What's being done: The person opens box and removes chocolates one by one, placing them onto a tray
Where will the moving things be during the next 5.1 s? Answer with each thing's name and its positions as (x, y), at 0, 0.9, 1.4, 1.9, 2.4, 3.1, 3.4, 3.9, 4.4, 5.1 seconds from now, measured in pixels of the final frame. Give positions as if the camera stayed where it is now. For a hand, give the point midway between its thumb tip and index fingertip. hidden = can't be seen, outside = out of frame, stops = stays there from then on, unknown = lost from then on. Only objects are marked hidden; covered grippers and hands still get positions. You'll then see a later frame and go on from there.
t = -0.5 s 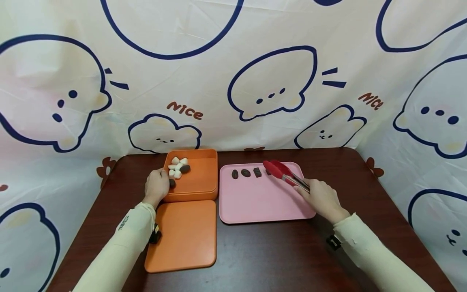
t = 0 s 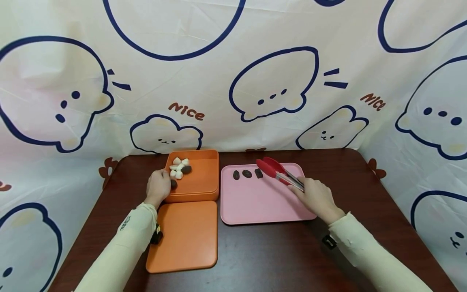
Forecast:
red-tipped metal tongs: (282, 174) (257, 175) (245, 177) (234, 175) (227, 175) (213, 173) (209, 173) stops
right hand: (287, 187) (263, 186) (253, 187) (243, 185) (235, 185) (219, 179) (216, 178) (212, 178) stops

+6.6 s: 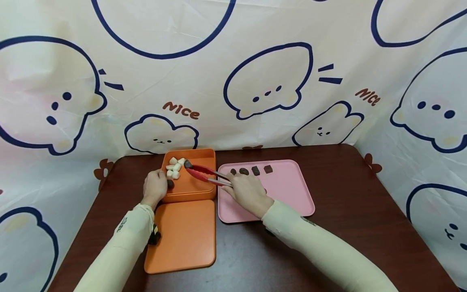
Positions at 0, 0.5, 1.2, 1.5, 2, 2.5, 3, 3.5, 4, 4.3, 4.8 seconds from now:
red-tipped metal tongs: (212, 176) (222, 176) (238, 178) (246, 181) (260, 183) (272, 182) (286, 181) (296, 181) (297, 183) stops
oval dark chocolate: (188, 164) (199, 162) (214, 163) (223, 165) (237, 167) (250, 164) (263, 164) (275, 163) (277, 167) (276, 168) (278, 171)
right hand: (220, 182) (231, 183) (246, 186) (253, 189) (267, 192) (279, 191) (292, 191) (303, 189) (303, 192) (304, 196) (308, 198)

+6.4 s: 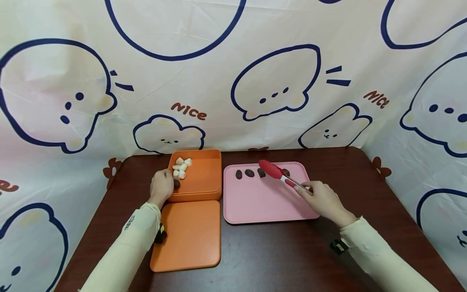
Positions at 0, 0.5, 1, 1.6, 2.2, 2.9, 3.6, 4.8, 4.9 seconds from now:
red-tipped metal tongs: (285, 178) (272, 178) (260, 177) (243, 179) (225, 179) (205, 185) (196, 187) (199, 183) (199, 183)
right hand: (292, 190) (280, 189) (267, 187) (251, 188) (233, 188) (215, 195) (206, 195) (210, 192) (210, 192)

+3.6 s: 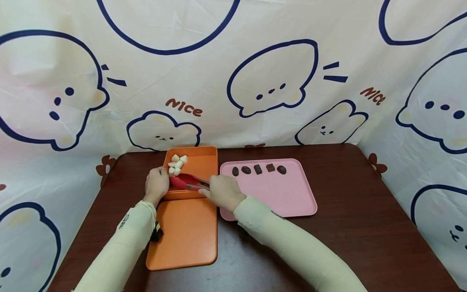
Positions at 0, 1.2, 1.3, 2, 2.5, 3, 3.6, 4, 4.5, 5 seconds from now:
red-tipped metal tongs: (192, 185) (195, 181) (195, 181) (200, 178) (207, 176) (215, 177) (232, 177) (241, 178) (255, 178) (270, 180)
round dark chocolate: (171, 180) (172, 174) (172, 174) (177, 169) (182, 167) (189, 167) (205, 166) (214, 165) (229, 165) (243, 165)
right hand: (202, 193) (206, 190) (206, 190) (210, 188) (218, 187) (226, 187) (242, 190) (251, 191) (264, 191) (276, 191)

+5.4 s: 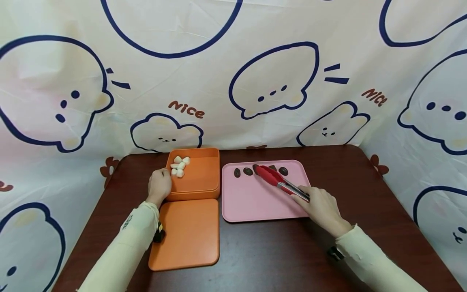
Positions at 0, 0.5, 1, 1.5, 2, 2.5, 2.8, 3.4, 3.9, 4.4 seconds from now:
red-tipped metal tongs: (281, 182) (294, 181) (309, 180) (316, 179) (315, 181) (313, 183) (314, 183) (304, 181) (290, 180) (276, 178)
round dark chocolate: (255, 168) (269, 166) (285, 164) (293, 163) (293, 167) stops
right hand: (289, 194) (302, 192) (318, 191) (326, 192) (326, 192) (324, 194) (324, 195) (313, 192) (298, 192) (284, 189)

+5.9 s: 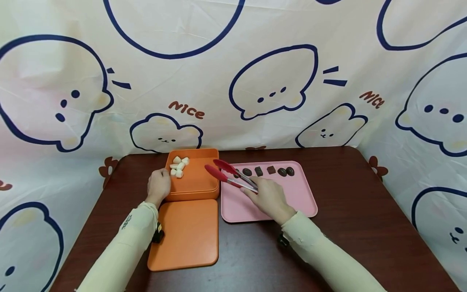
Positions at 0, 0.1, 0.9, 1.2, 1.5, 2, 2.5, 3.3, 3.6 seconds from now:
red-tipped metal tongs: (232, 176) (229, 177) (211, 177) (205, 177) stops
right hand: (240, 185) (237, 185) (220, 189) (214, 189) (210, 188) (207, 188) (205, 187) (208, 187) (210, 186)

